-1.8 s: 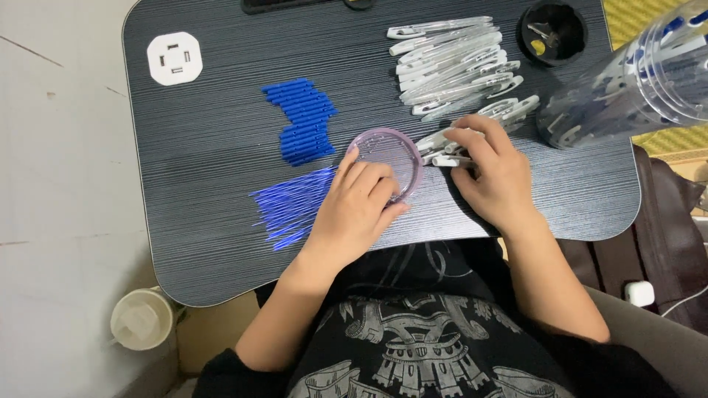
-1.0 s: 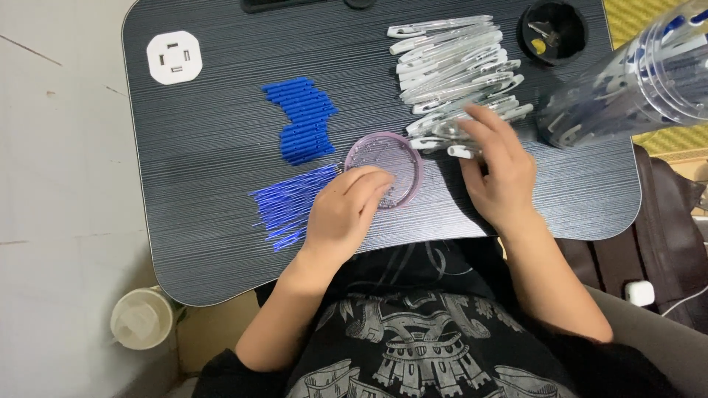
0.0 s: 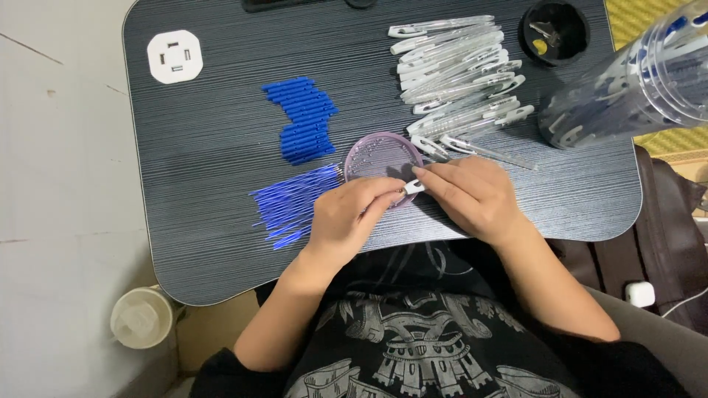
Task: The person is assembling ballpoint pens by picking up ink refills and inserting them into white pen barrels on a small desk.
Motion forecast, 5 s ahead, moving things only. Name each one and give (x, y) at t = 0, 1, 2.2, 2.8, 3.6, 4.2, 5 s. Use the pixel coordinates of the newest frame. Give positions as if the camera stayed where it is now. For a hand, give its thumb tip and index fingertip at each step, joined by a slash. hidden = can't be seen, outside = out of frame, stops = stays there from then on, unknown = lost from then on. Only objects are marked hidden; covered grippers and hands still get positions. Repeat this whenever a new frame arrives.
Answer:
clear pen barrel with white clip: (434, 182) (501, 169) (489, 167) (454, 163) (462, 164) (488, 162) (451, 176)
thin blue ink refill: hidden hidden (297, 178) (386, 176) (426, 171) hidden hidden
blue pen end plug: hidden hidden hidden hidden hidden (294, 160) (319, 151)
left hand: (397, 192)/(400, 183) (400, 187)/(391, 192) (285, 182)/(279, 190) (371, 182)/(362, 188) (443, 200)/(424, 146) (303, 162)/(293, 154) (324, 159)/(319, 160)
right hand: (430, 178)/(417, 170) (490, 151)/(489, 148) (471, 154)/(482, 145) (448, 146)/(440, 150) (454, 153)/(451, 148) (482, 152)/(480, 140) (453, 170)/(443, 157)

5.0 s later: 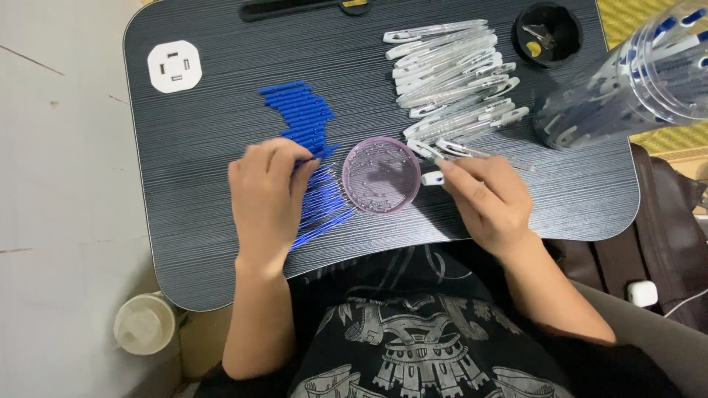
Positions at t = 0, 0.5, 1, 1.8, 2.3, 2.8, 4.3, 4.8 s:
clear pen barrel with white clip: (447, 178) (443, 189) (430, 206) (424, 225) (423, 227) hidden hidden hidden
clear pen barrel with white clip: (436, 156) (436, 156) (436, 156) (436, 156) (436, 156) (436, 156) (449, 166) (451, 168)
blue pen end plug: (316, 156) (373, 198) (371, 206) (381, 229) hidden hidden hidden hidden
left hand: (321, 163)/(316, 165) (359, 208)/(355, 200) (350, 207)/(346, 203) (383, 229)/(380, 227) (389, 234)/(384, 245) (375, 234)/(378, 234) (383, 181)/(387, 178) (388, 187)/(392, 180)
right hand: (448, 172)/(439, 159) (436, 193)/(431, 177) (421, 211)/(415, 198) (419, 228)/(411, 213) (421, 233)/(410, 212) (674, 99)/(669, 75) (465, 159)/(448, 154) (463, 161)/(441, 153)

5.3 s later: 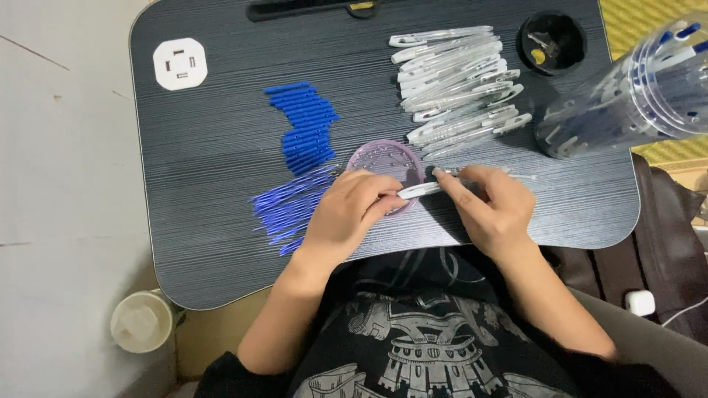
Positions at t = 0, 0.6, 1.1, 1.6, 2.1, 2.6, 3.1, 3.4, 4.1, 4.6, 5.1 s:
clear pen barrel with white clip: (451, 184) (447, 192) (488, 162) (446, 174) (441, 178) (469, 178) (433, 168) (430, 173) (414, 197) (409, 201) (411, 208)
thin blue ink refill: hidden hidden (295, 184) (352, 188) (379, 184) hidden hidden hidden hidden hidden hidden
blue pen end plug: hidden hidden hidden hidden hidden (310, 166) (354, 174) (363, 178) (360, 197) (353, 205) hidden
left hand: (400, 199)/(396, 187) (400, 207)/(397, 197) (281, 193)/(272, 195) (326, 200)/(320, 201) (361, 207)/(347, 173) (304, 171)/(299, 170) (334, 182)/(338, 177) (340, 184)/(347, 180) (345, 197)/(354, 192) (351, 205)/(355, 203) (362, 208)/(347, 215)
right hand: (455, 175)/(436, 171) (453, 178)/(442, 178) (468, 164)/(477, 157) (441, 160)/(435, 160) (436, 167)/(431, 166) (449, 172)/(458, 164) (438, 163)/(435, 158) (431, 162)/(425, 160) (415, 193)/(409, 188) (412, 195)/(406, 186) (420, 199)/(411, 193)

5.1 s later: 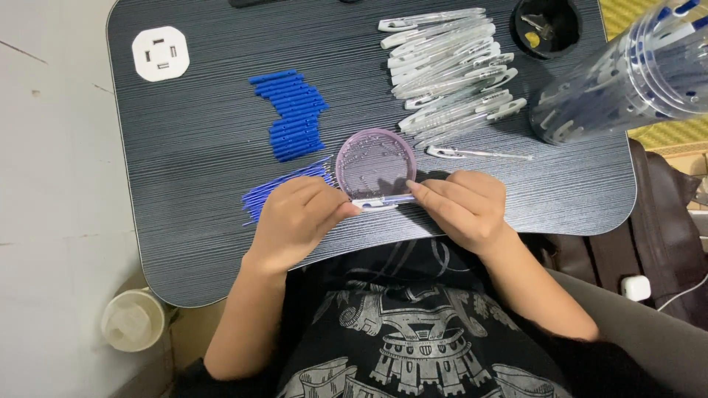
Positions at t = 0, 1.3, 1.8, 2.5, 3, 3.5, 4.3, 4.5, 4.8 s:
clear pen barrel with white clip: (479, 155) (479, 155) (481, 158) (470, 159) (471, 159) (474, 159) (458, 169) (448, 175) (438, 181)
left hand: (357, 200)/(341, 207) (348, 200)/(342, 178) (344, 180)/(343, 177) (373, 210)/(369, 184) (380, 220)/(367, 187) (368, 167)/(363, 161) (392, 186)/(393, 178) (392, 187)/(388, 176) (390, 180)/(398, 164)
right hand: (418, 190)/(409, 184) (615, 142)/(619, 150) (478, 163)/(471, 157) (470, 155)/(452, 153) (470, 154)/(453, 152) (472, 154)/(455, 151) (458, 158)/(440, 151) (448, 162)/(430, 158) (434, 175)/(424, 164)

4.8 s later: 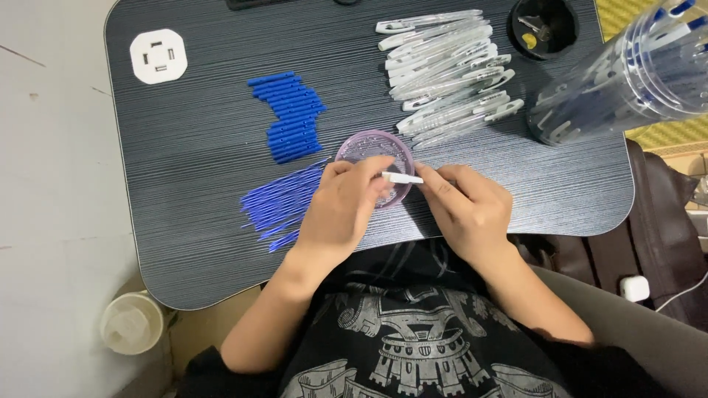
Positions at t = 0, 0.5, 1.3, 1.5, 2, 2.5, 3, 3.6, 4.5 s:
clear pen barrel with white clip: (434, 182) (437, 190) (434, 199) (484, 192) (465, 189) (436, 174) (450, 168) (447, 182) (427, 179)
thin blue ink refill: hidden hidden hidden hidden (294, 175) (324, 188) (480, 159) hidden hidden
blue pen end plug: hidden hidden hidden hidden hidden hidden hidden (308, 154) (365, 191)
left hand: (387, 181)/(395, 166) (388, 188)/(388, 179) (397, 205)/(375, 196) (383, 196)/(366, 173) (281, 188)/(273, 188) (303, 194)/(301, 196) (316, 172)/(308, 155) (305, 162)/(298, 163) (343, 200)/(356, 195)
right hand: (430, 177)/(420, 165) (428, 186)/(421, 174) (421, 201)/(419, 189) (452, 189)/(447, 182) (445, 186)/(439, 180) (434, 161)/(425, 159) (432, 182)/(430, 169) (431, 174)/(428, 168) (433, 167)/(421, 160)

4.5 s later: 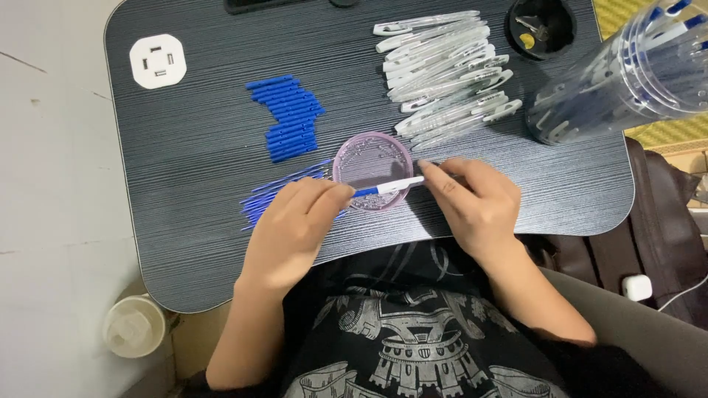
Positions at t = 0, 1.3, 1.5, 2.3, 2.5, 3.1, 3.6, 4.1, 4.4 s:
clear pen barrel with white clip: (426, 179) (420, 224) (594, 186) hidden hidden hidden hidden hidden hidden
clear pen barrel with white clip: hidden hidden hidden hidden hidden hidden (467, 152) (493, 147) (469, 160)
blue pen end plug: (364, 192) (384, 217) hidden hidden hidden hidden hidden hidden hidden
bunch of blue ink refills: (272, 199) (272, 199) (272, 199) (293, 198) (297, 194) (272, 193) stops
left hand: (342, 201)/(355, 196) (389, 213)/(381, 220) (375, 222)/(371, 212) (331, 239)/(323, 223) (316, 230)/(315, 225) (342, 191)/(336, 192) (356, 167)/(352, 173) (373, 172)/(375, 176) (381, 178)/(383, 179)
right hand: (432, 167)/(420, 160) (408, 214)/(397, 196) (609, 226)/(579, 202) (607, 140)/(613, 126) (496, 146)/(491, 125) (471, 151)/(461, 129) (466, 156)/(461, 141) (520, 145)/(519, 142) (494, 155)/(495, 155)

